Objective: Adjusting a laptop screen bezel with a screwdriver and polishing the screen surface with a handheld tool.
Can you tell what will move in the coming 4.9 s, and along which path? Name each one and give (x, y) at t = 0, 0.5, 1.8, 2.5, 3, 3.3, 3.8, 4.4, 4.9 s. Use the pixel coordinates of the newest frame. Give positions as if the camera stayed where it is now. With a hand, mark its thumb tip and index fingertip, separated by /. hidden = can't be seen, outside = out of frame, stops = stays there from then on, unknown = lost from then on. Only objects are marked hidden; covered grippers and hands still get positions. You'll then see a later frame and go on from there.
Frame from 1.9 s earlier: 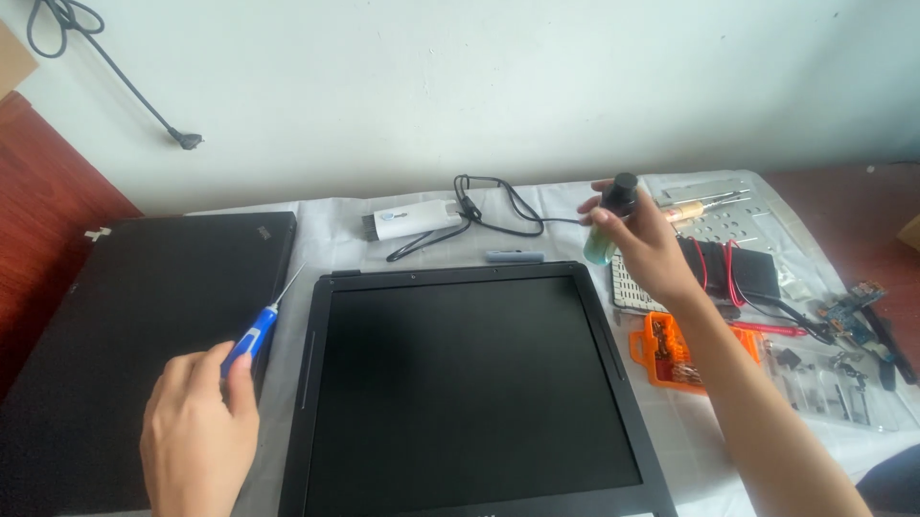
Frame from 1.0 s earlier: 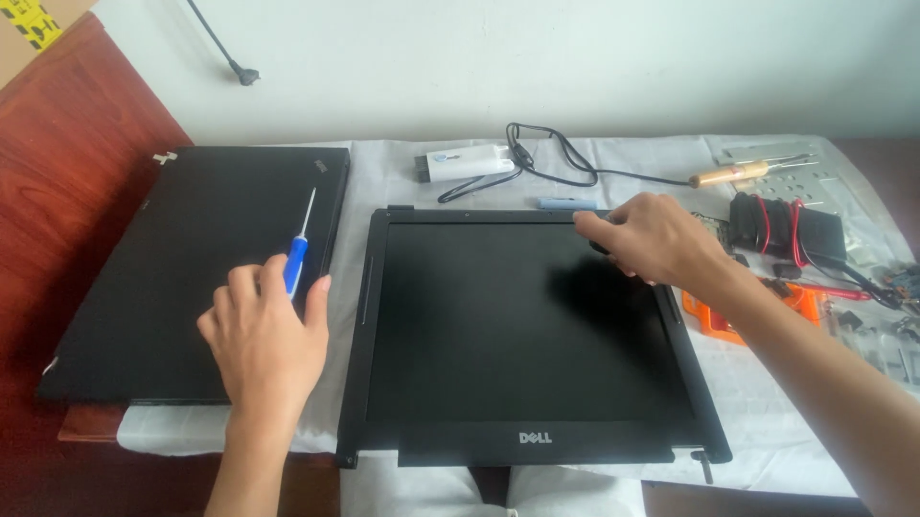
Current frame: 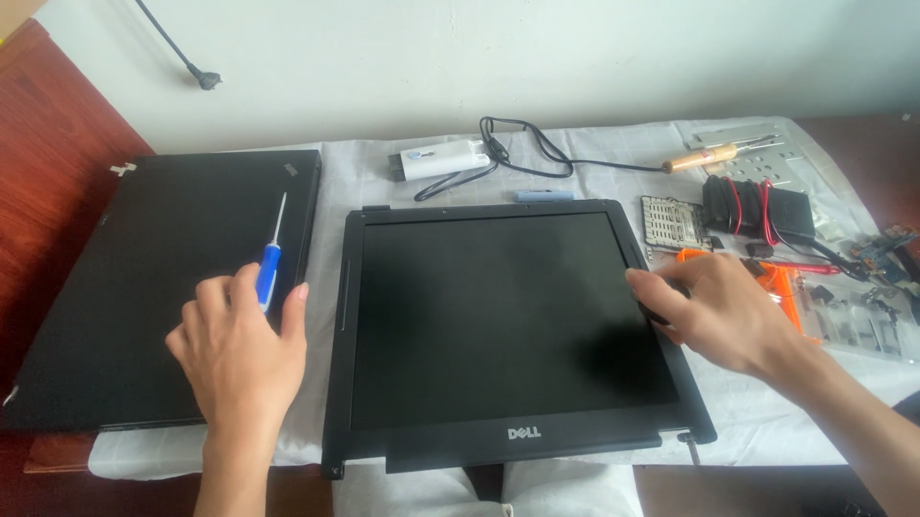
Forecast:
blue-handled screwdriver: (272, 254) (267, 254) (270, 251) (281, 249) (280, 251) (282, 250) (288, 250) (341, 260) (368, 260)
green spray bottle with black cap: (664, 299) (604, 307) (614, 218) (641, 274) (594, 247) (643, 236) (668, 143) (661, 152) (661, 152)
left hand: (305, 293)/(256, 271) (305, 289)/(256, 271) (306, 291)/(257, 272) (303, 290)/(255, 273) (306, 292)/(258, 271) (302, 288)/(256, 274) (299, 293)/(256, 274) (328, 283)/(318, 269) (435, 169)/(434, 139)
right hand: (633, 275)/(691, 329) (561, 282)/(629, 343) (571, 212)/(646, 244) (596, 266)/(613, 269) (561, 236)/(568, 267) (603, 160)/(623, 238) (664, 110)/(656, 117) (668, 154)/(722, 138) (642, 218)/(631, 210)

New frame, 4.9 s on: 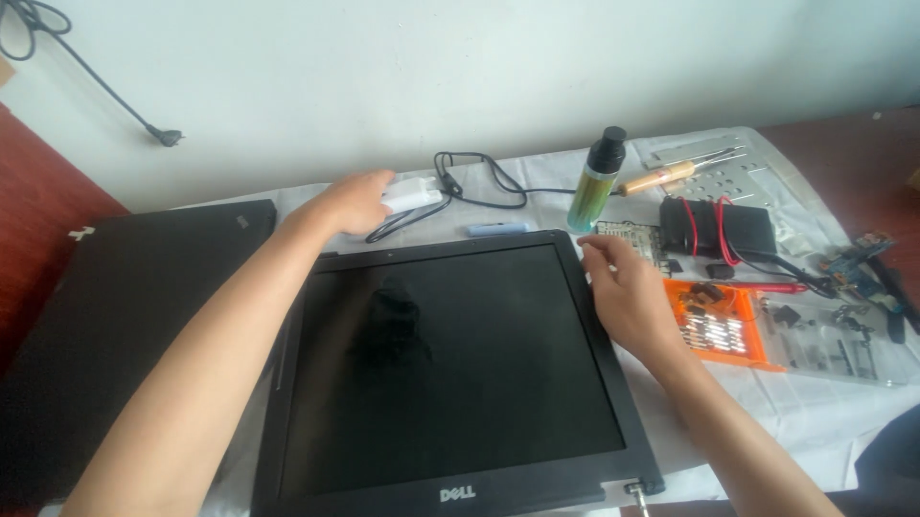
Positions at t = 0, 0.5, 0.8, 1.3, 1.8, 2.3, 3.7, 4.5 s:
white handheld cleaning brush: (407, 194) (509, 189) (566, 244) (614, 392) (566, 257) (559, 290) (431, 306) (435, 277)
left hand: (388, 209)/(389, 178) (544, 217)/(512, 192) (595, 267)/(582, 228) (650, 443)/(643, 381) (582, 285)/(572, 267) (587, 318)/(569, 292) (491, 339)/(475, 297) (492, 312)/(478, 271)
right hand: (590, 248)/(582, 239) (578, 237)/(569, 232) (579, 242)/(564, 242) (573, 239)/(557, 228) (577, 254)/(556, 229) (574, 234)/(558, 226) (570, 247)/(565, 223) (573, 253)/(562, 228)

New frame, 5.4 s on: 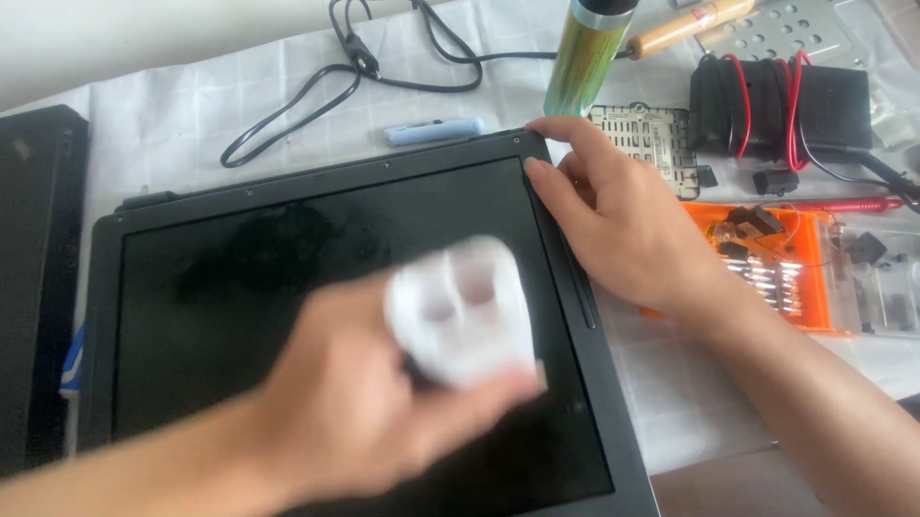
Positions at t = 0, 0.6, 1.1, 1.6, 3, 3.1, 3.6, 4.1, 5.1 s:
white handheld cleaning brush: (463, 316) (482, 346) (442, 516) (388, 377) outside (334, 321) outside (283, 401) (266, 372)
left hand: (518, 387)/(487, 335) (527, 435)/(515, 320) outside/(496, 485) (451, 447)/(434, 369) outside (386, 389)/(366, 345) outside/(378, 484) (354, 467)/(341, 379) (326, 444)/(326, 352)
right hand: (541, 169)/(534, 137) (543, 168)/(535, 136) (544, 164)/(534, 136) (539, 164)/(533, 137) (539, 166)/(535, 140) (537, 167)/(533, 141) (537, 167)/(536, 139) (540, 166)/(540, 138) (514, 186)/(526, 128)

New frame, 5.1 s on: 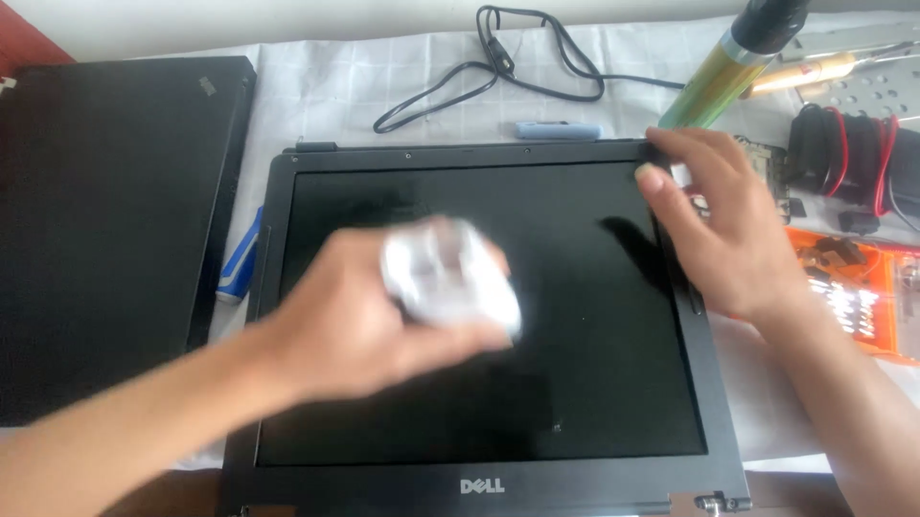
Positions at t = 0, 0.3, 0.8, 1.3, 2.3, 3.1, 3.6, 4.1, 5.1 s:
white handheld cleaning brush: (451, 280) (408, 182) (404, 127) (426, 191) (400, 428) (356, 348) (324, 450) (311, 221) (220, 417)
left hand: (493, 344)/(500, 273) (454, 227)/(446, 181) (440, 181)/(422, 124) (463, 244)/(462, 199) (446, 480)/(459, 411) (394, 413)/(398, 325) (373, 502)/(380, 416) (357, 261)/(339, 208) (268, 478)/(283, 394)
right hand: (650, 175)/(651, 133) (618, 358)/(620, 149) (648, 389)/(622, 153) (625, 367)/(610, 151) (611, 340)/(605, 163) (612, 344)/(601, 169) (609, 341)/(603, 171) (608, 336)/(601, 173) (615, 346)/(596, 184)

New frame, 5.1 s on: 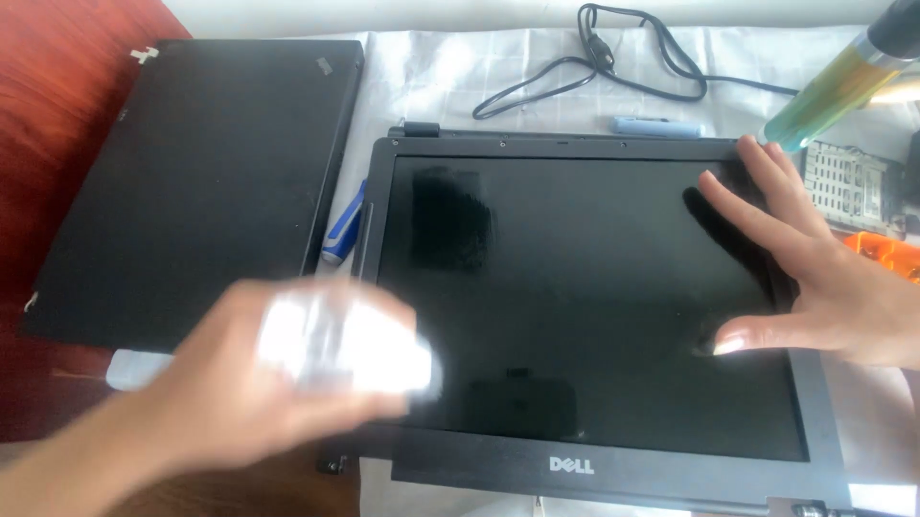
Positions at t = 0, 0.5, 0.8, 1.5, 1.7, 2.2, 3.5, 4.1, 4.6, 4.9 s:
white handheld cleaning brush: (349, 349) (345, 265) (310, 391) (853, 443) outside (457, 406) (413, 348) (615, 319) (407, 274) (810, 248)
left hand: (386, 410)/(402, 337) (385, 319)/(393, 249) (348, 457)/(374, 377) (815, 507)/(872, 425) outside/(914, 463) (471, 470)/(507, 412) (424, 378)/(436, 377) (596, 311)/(664, 325) (404, 306)/(445, 303) (770, 287)/(842, 270)
right hand: (708, 341)/(700, 177) (711, 338)/(698, 180) (719, 336)/(720, 175) outside/(823, 314) outside/(825, 313) (728, 512)/(798, 299) (738, 509)/(791, 296) (806, 515)/(805, 297) (750, 424)/(807, 222) (760, 418)/(789, 229)

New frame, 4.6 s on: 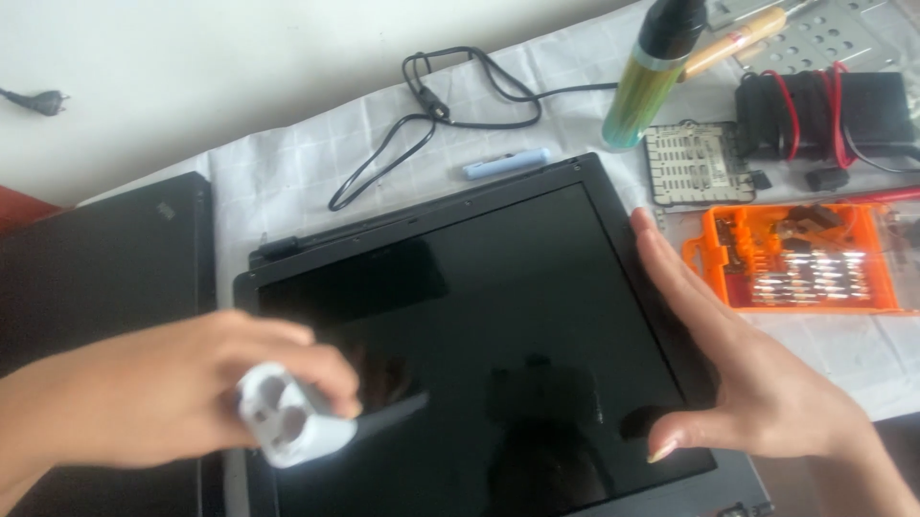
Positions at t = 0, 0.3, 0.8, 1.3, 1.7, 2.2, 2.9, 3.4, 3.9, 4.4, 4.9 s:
white handheld cleaning brush: (295, 416) (633, 285) (251, 371) (544, 253) (417, 286) (297, 312) (338, 271) (357, 235) (565, 205) (568, 111) (679, 222)
left hand: (303, 449)/(343, 429) (612, 332)/(663, 302) (265, 410)/(314, 376) (550, 281)/(589, 272) (438, 311)/(475, 298) (301, 347)/(352, 323) (338, 294)/(402, 270) (358, 280)/(404, 248) (541, 262)/(572, 238) (597, 173)/(586, 109) (694, 287)/(693, 203)
right hand: (653, 449)/(644, 233) (654, 446)/(633, 243) (654, 425)/(623, 248) (645, 445)/(643, 234) (639, 413)/(638, 239) (651, 415)/(643, 242) (642, 410)/(641, 243) (636, 404)/(638, 240) (626, 400)/(630, 240) (685, 502)/(673, 265) outside/(692, 332)

